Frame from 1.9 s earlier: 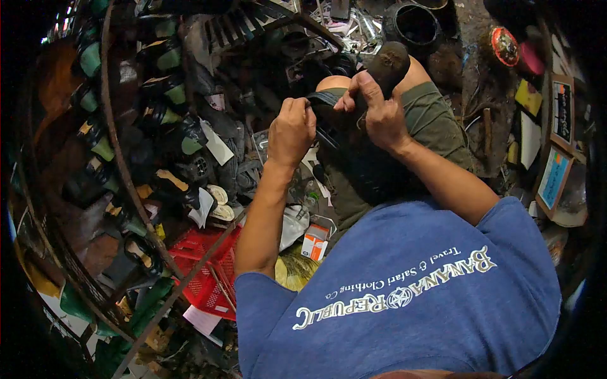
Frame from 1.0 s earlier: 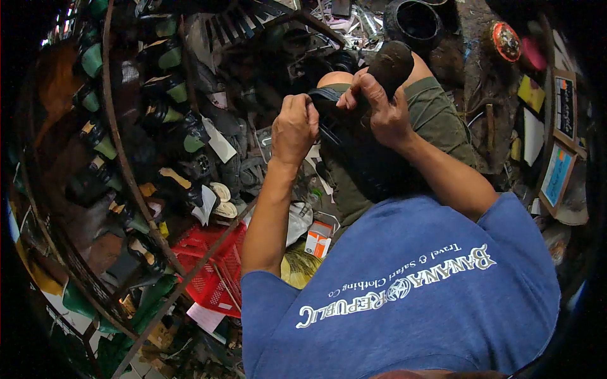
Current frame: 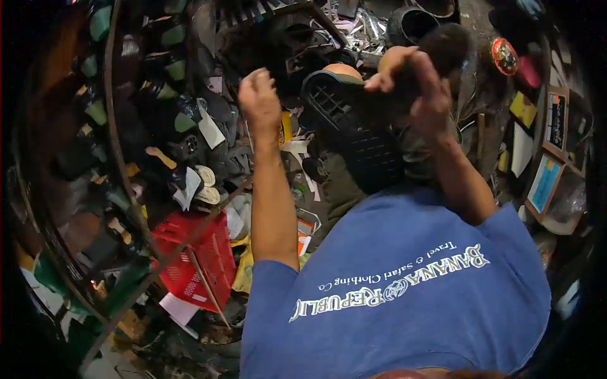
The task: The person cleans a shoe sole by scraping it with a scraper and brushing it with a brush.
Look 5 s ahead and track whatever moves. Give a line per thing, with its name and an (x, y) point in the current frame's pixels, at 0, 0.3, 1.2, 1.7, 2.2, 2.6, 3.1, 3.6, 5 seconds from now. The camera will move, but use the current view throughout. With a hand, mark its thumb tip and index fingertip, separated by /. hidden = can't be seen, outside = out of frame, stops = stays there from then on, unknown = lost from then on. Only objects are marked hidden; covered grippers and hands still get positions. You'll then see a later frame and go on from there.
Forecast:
broad-bladed scraper with wrapped handle: (414, 76) (462, 76) (475, 67) (502, 80) (509, 87) (490, 82) (495, 25) hidden (435, 92)
black rubber shoe sole: (354, 131) (353, 134) (312, 103) (312, 103) (312, 103) hidden hidden hidden hidden
black rubber shoe sole: hidden hidden (310, 165) (323, 158) (329, 162) (317, 166) (300, 171) (272, 181) (314, 130)
left hand: (271, 70)/(270, 68) (318, 87)/(310, 72) (307, 133)/(315, 132) (332, 154)/(332, 157) (335, 158)/(334, 162) (361, 155)/(358, 159) (318, 160)/(313, 164) (261, 184)/(263, 198) (286, 114)/(295, 104)
right hand: (416, 57)/(392, 70) (445, 67)/(447, 63) (455, 61)/(470, 51) (489, 67)/(494, 73) (495, 74)/(500, 78) (478, 70)/(487, 70) (482, 22)/(487, 18) unknown

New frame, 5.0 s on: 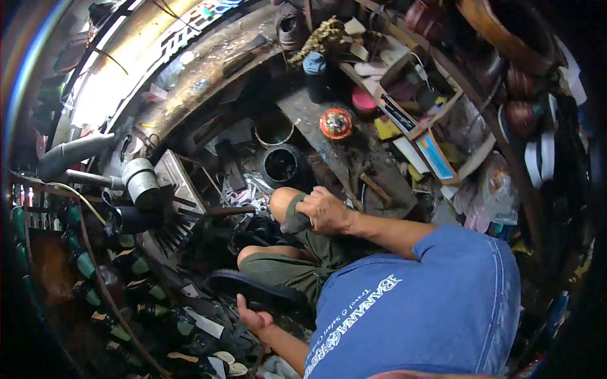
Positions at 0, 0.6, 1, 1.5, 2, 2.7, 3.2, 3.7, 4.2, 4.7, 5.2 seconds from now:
broad-bladed scraper with wrapped handle: (302, 216) (296, 240) (293, 207) (271, 227) (286, 217) (291, 212) (282, 209) (309, 188) (318, 185) (318, 185) (323, 180)
black rubber shoe sole: (260, 293) (281, 274) (285, 274) (286, 276) (289, 272) (281, 274) (271, 278) (264, 283) (261, 298) (223, 319) (260, 278)
left hand: (238, 294)/(241, 283) (246, 264)/(234, 259) (239, 256)/(230, 250) (234, 253)/(246, 248) (243, 249)/(245, 245) (253, 288)/(246, 286) (264, 315)/(268, 306) (252, 315)/(257, 307) (219, 321)/(216, 308) (246, 339)/(236, 334) (271, 303)/(265, 299)
right hand: (308, 216)/(299, 210) (302, 239)/(295, 233) (279, 218)/(276, 207) (261, 214)/(264, 236) (283, 192)/(275, 208) (288, 218)/(285, 207) (284, 216)/(280, 206) (299, 194)/(301, 187) (307, 189)/(310, 184) (309, 190)/(306, 180) (311, 184)/(315, 174)

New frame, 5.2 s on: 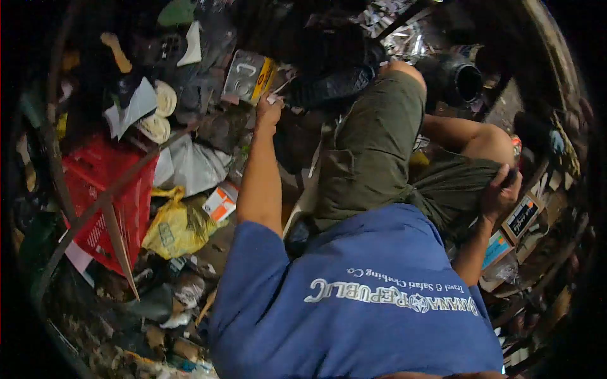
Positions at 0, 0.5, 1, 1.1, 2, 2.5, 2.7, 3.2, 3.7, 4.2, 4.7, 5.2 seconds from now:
broad-bladed scraper with wrapped handle: (508, 178) (517, 201) (522, 211) (522, 209) (502, 175) (533, 209) (529, 202) (528, 204) (490, 157) (488, 150) (481, 148) (472, 156)
black rubber shoe sole: (292, 142) (283, 152) (282, 153) (287, 151) (270, 147) (432, 167) (427, 166) (439, 172) (427, 163) (433, 165) (427, 164) (427, 166)
left hand: (280, 103)/(277, 92) (286, 166)/(284, 158) (284, 156)/(281, 144) (285, 154)/(282, 141) (263, 150)/(245, 134) (404, 142)/(394, 87) (414, 138)/(400, 99) (447, 87)/(437, 83) (433, 76)/(435, 87) (442, 82)/(440, 90) (441, 95)/(433, 85) (439, 95)/(433, 85)
right hand: (505, 165)/(508, 166) (514, 187)/(518, 188) (515, 204)/(524, 206) (515, 203)/(522, 206) (498, 164)/(505, 163) (540, 194)/(534, 188) (545, 207)/(536, 191) (544, 210)/(536, 190) (514, 150)/(493, 140) (511, 141)/(490, 133) (503, 140)/(482, 131) (496, 140)/(477, 138)

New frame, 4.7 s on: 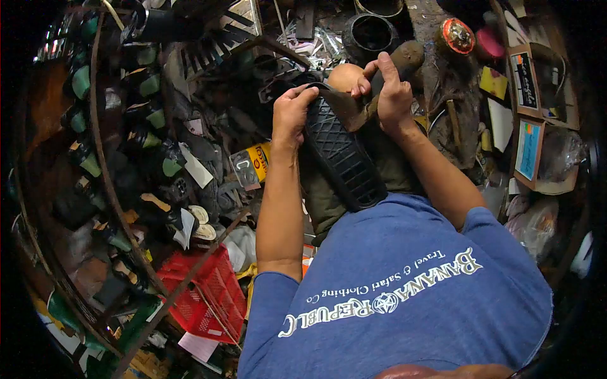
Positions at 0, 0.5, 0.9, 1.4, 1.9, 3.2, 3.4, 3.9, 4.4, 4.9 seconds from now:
broad-bladed scraper with wrapped handle: (376, 87) (378, 100) (387, 103) (387, 105) (453, 75) (407, 70) (432, 95) (423, 121) (406, 99) (415, 92)
black rubber shoe sole: (341, 148) (343, 149) (341, 147) (343, 146) (342, 140) (353, 123) (354, 132) (349, 140) (262, 107) (248, 147)
left hand: (316, 89)/(314, 85) (316, 90)/(315, 85) (314, 86)/(313, 81) (312, 90)/(313, 82) (327, 113)/(324, 92) (309, 171)/(305, 162) (289, 164)/(297, 150) (288, 159)/(289, 144) (228, 160)/(221, 145) (242, 187)/(233, 179)
right hand: (383, 56)/(364, 73) (384, 63)/(366, 84) (404, 64)/(383, 81) (404, 65)/(384, 82) (447, 60)/(431, 67) (405, 81)/(414, 70) (422, 103)/(433, 95) (414, 128)/(428, 121) (404, 107)/(416, 99) (404, 95)/(411, 82)

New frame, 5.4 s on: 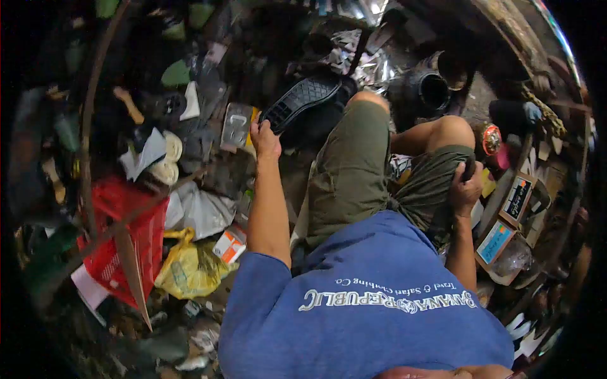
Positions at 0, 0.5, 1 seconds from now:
broad-bladed scraper with wrapped handle: (469, 171) (496, 87) (506, 19)
left hand: (271, 123)/(263, 109) (281, 149)/(280, 146) (284, 198)/(287, 201)
right hand: (460, 162)/(466, 163) (493, 101)/(504, 88) (508, 30)/(510, 31)

